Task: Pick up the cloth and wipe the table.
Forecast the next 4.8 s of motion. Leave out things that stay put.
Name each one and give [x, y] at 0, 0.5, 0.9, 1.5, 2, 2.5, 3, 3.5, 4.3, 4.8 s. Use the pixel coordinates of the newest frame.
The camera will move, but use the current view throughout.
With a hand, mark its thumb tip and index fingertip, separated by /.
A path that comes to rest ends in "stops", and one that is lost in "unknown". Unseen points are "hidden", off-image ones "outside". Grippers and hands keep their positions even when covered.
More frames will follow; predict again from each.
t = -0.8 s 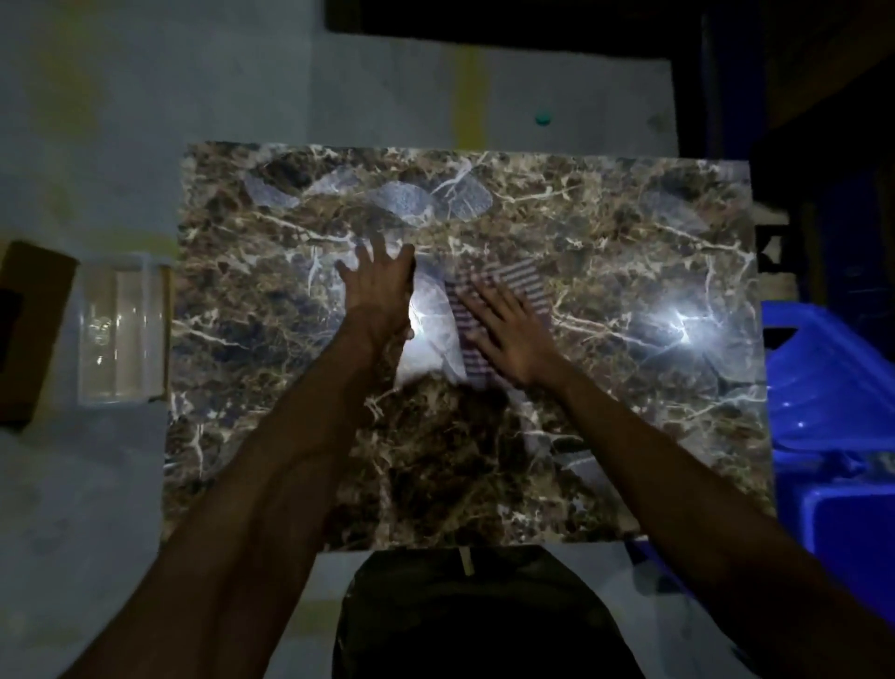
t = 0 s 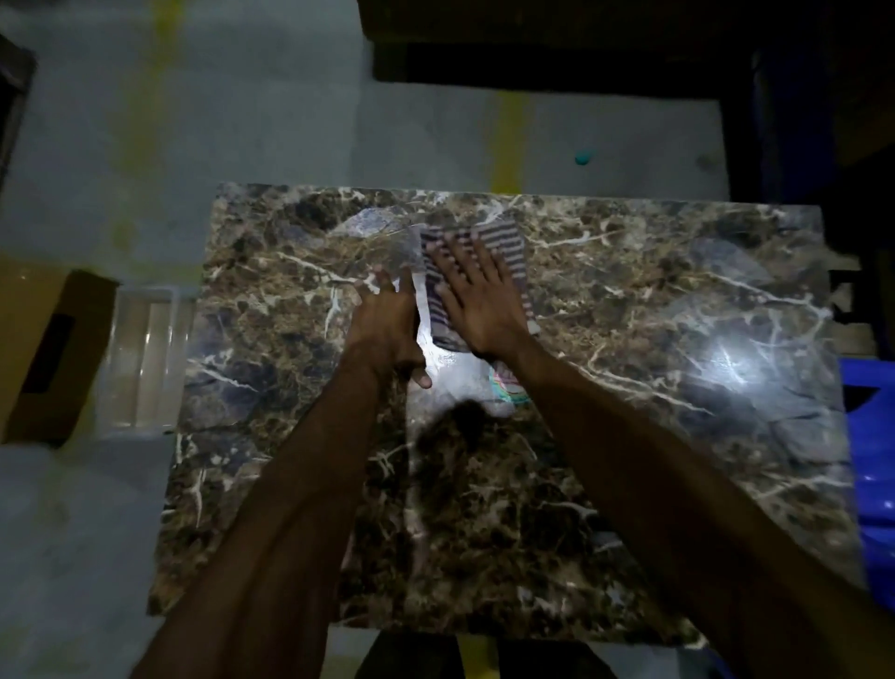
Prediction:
purple and white striped cloth: [474, 284] [466, 461] [434, 350] [494, 559] [369, 592] [366, 568] [186, 536] [217, 351] [218, 268] [225, 295]
left hand: [436, 393]/[403, 295] [404, 417]/[380, 347] [347, 492]/[338, 438] [283, 599]/[291, 538] [246, 678]/[247, 605] [227, 613]/[213, 554] [90, 512]/[134, 495] [150, 389]/[185, 384] [180, 346]/[189, 326] [173, 353]/[191, 337]
right hand: [447, 284]/[444, 247] [434, 456]/[445, 412] [398, 340]/[419, 304] [461, 547]/[475, 502] [328, 604]/[351, 534] [329, 573]/[353, 517] [156, 549]/[164, 497] [182, 352]/[206, 308] [186, 269]/[207, 225] [191, 292]/[208, 253]

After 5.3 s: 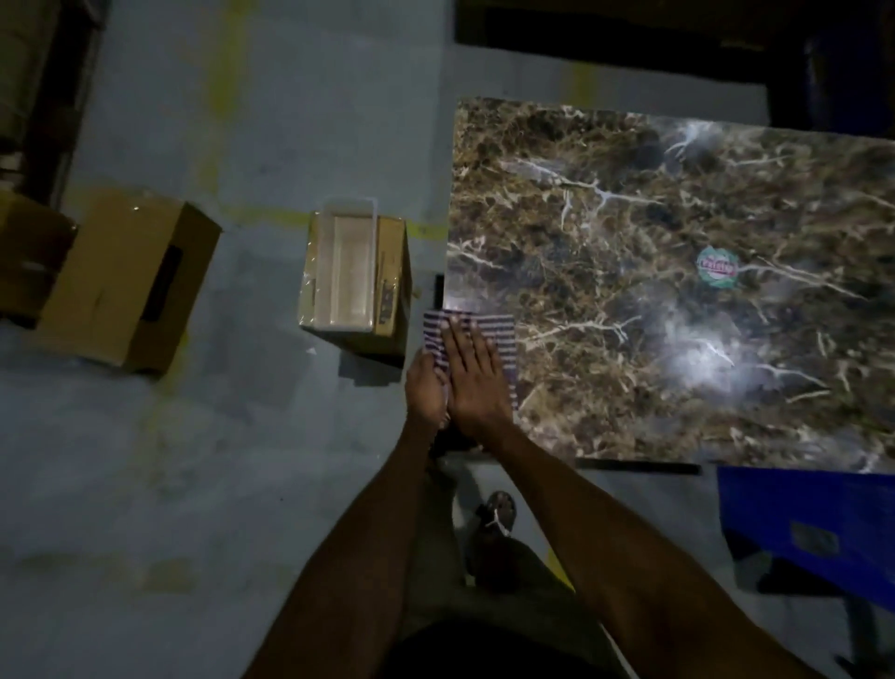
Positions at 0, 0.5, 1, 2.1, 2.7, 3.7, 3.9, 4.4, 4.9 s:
purple and white striped cloth: [470, 364] [561, 441] [572, 440] [770, 412] [805, 396] [503, 347] [430, 306] [337, 260] [343, 258]
left hand: [435, 355]/[445, 355] [482, 442]/[435, 439] [548, 448]/[512, 432] [773, 373]/[751, 346] [690, 358]/[745, 362] [493, 336]/[479, 308] [410, 305]/[396, 282] [326, 262]/[317, 256] [335, 272]/[327, 263]
right hand: [443, 369]/[451, 329] [534, 462]/[537, 416] [560, 448]/[553, 411] [822, 402]/[788, 399] outside [522, 343]/[511, 326] [434, 300]/[435, 294] [346, 256]/[358, 256] [367, 262]/[373, 261]

